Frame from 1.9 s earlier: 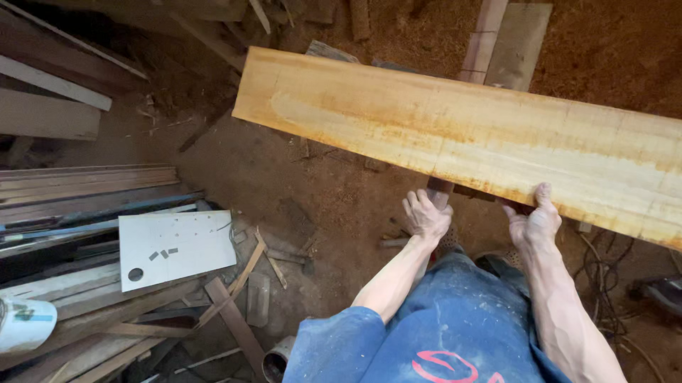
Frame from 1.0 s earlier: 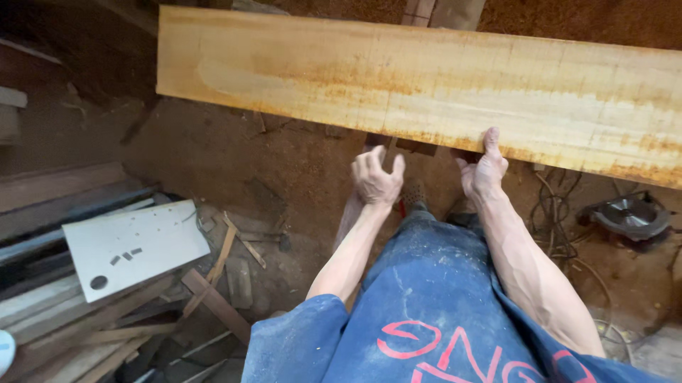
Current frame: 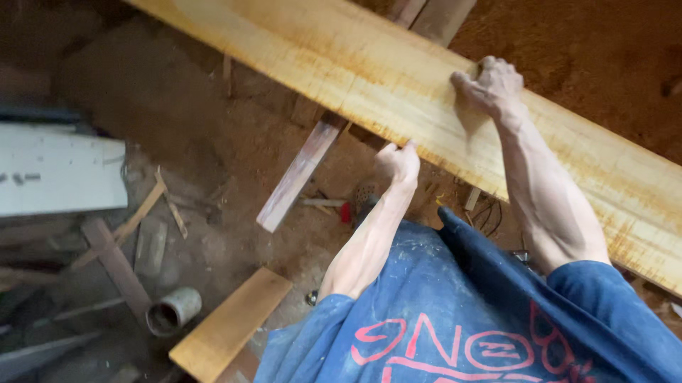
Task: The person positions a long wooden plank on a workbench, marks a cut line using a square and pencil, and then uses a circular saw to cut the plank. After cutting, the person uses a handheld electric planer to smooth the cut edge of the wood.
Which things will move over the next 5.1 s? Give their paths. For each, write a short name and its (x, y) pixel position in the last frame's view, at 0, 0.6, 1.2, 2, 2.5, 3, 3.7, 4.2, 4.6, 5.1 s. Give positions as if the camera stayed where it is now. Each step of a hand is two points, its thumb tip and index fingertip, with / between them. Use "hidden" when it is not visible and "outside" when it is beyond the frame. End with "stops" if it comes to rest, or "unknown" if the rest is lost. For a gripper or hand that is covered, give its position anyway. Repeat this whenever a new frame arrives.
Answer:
long pale wooden plank: (458, 112) (467, 120) (459, 109) (576, 169) outside outside outside outside outside outside
left hand: (414, 141)/(406, 149) (422, 136)/(425, 145) (427, 129)/(427, 144) (541, 206)/(536, 198) outside outside outside outside outside outside
right hand: (455, 77)/(487, 65) (474, 74)/(496, 67) (476, 68)/(502, 62) (600, 201)/(645, 224) outside outside outside outside outside (577, 311)/(556, 302)

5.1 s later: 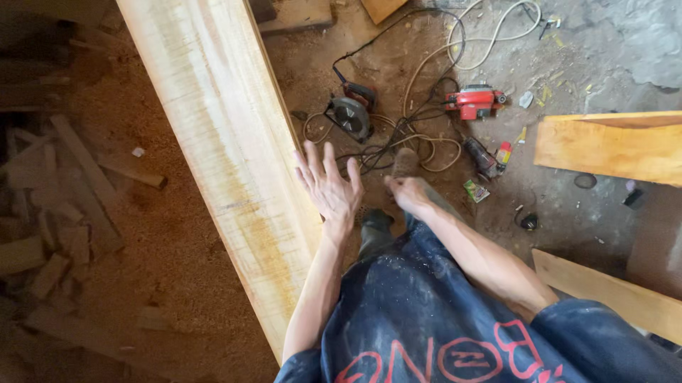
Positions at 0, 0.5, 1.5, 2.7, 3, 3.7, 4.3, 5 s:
circular saw: (351, 111) (351, 111) (353, 114) (437, 72) stops
short orange wooden board: (384, 9) (384, 9) (384, 9) (384, 9) (384, 9) (384, 9) (384, 9) outside
left hand: (352, 160)/(327, 143) (383, 177)/(377, 173) (377, 144)/(377, 148) (398, 131)/(399, 136) (397, 122)/(406, 127) (395, 67)/(398, 81) outside outside/(373, 9)
right hand: (387, 177)/(391, 183) (405, 164)/(405, 168) (383, 97)/(365, 100) (423, 96)/(433, 85) (418, 105)/(425, 95) (413, 74)/(408, 75) (396, 10)/(398, 20) outside/(387, 8)

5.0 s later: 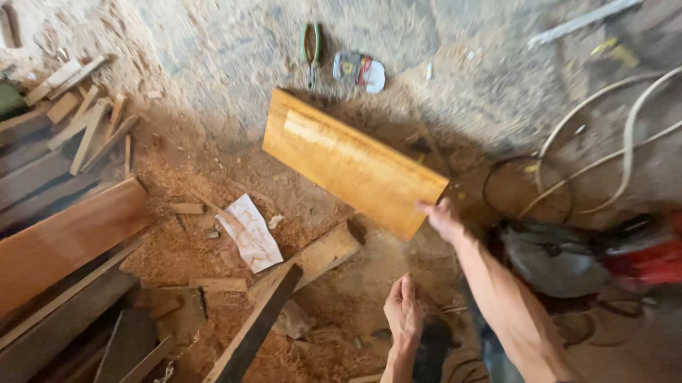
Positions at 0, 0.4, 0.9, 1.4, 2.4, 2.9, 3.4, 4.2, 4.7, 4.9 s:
short orange wooden board: (352, 163) (384, 145) outside outside stops
left hand: (407, 278)/(415, 282) (438, 298)/(450, 294) (423, 293)/(430, 282) (434, 327)/(446, 322) outside outside outside outside outside outside
right hand: (418, 205)/(423, 206) (414, 140)/(438, 130) outside (520, 288)/(535, 280) outside outside outside outside outside outside

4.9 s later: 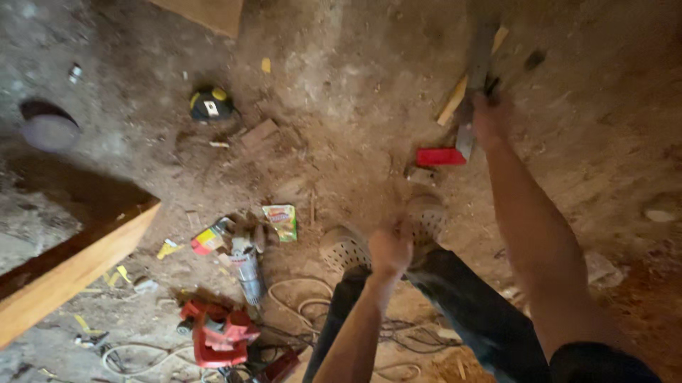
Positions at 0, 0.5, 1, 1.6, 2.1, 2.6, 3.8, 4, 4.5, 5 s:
try square with red handle: (472, 106) (462, 121) outside outside outside outside outside outside outside outside
black pencil: (491, 87) hidden hidden outside outside outside outside outside outside outside
left hand: (405, 218)/(406, 218) (374, 220)/(372, 214) outside outside outside outside outside outside outside outside
right hand: (462, 96)/(496, 86) (440, 98)/(470, 89) outside/(357, 366) outside outside outside outside outside outside outside

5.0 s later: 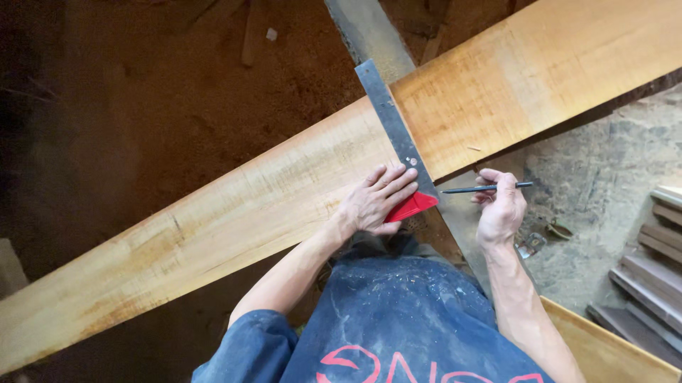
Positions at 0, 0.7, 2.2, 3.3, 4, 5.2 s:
try square with red handle: (402, 147) (401, 145) (397, 136) (523, 119) (547, 104) (547, 104)
black pencil: (487, 188) (458, 132) (418, 118) (525, 166) (453, 141) (460, 206)
left hand: (398, 223)/(413, 182) (397, 226)/(414, 180) (398, 225)/(413, 176) (412, 204)/(398, 164) (398, 202)/(398, 167) (420, 233)/(425, 219)
right hand: (511, 175)/(486, 174) (457, 127)/(453, 123) (413, 117)/(413, 114) (519, 143)/(530, 153) (450, 157)/(455, 132) (459, 214)/(461, 212)

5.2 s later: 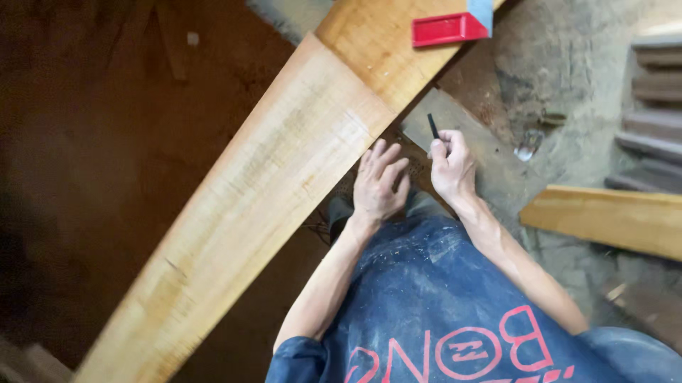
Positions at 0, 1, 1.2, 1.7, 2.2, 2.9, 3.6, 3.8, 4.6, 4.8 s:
black pencil: (435, 131) (384, 217) (404, 223) (458, 176) (440, 196) (410, 209) (346, 228) (338, 232) (324, 238) (324, 238)
left hand: (404, 174)/(403, 157) (363, 230)/(364, 219) (401, 235)/(401, 226) (520, 209)/(514, 202) (455, 210)/(447, 205) (418, 303)/(426, 286) (354, 281)/(358, 269) (349, 280)/(352, 269) (339, 226)/(341, 224) (344, 235)/(347, 233)
right hand: (436, 139)/(438, 136) (387, 246)/(389, 239) (423, 241)/(417, 236) (492, 190)/(489, 183) (473, 207)/(471, 212) (431, 225)/(435, 228) (349, 239)/(357, 238) (337, 240)/(341, 240) (304, 162)/(300, 157) (294, 156)/(289, 151)

